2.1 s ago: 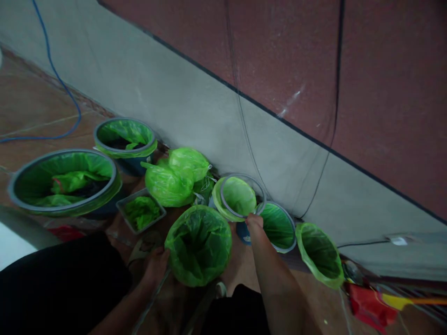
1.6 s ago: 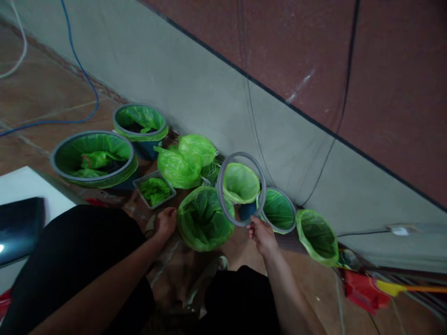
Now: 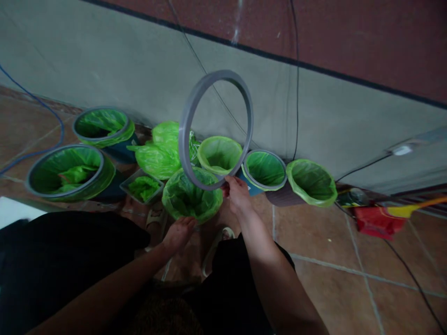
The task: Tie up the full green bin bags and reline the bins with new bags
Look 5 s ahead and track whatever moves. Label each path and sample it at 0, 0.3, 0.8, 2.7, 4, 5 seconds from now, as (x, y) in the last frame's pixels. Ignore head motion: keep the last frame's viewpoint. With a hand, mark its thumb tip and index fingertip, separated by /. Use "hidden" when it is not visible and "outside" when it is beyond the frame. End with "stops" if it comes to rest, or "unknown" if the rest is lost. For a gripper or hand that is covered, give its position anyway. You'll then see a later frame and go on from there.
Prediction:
grey plastic bin rim ring: (217, 129) (231, 125) (236, 121) (233, 119) (237, 118) (236, 117)
left hand: (190, 229)/(197, 225) (187, 225)/(193, 224) (195, 227)/(202, 215) (177, 222)/(188, 219) (176, 223)/(184, 224) (177, 225)/(183, 224)

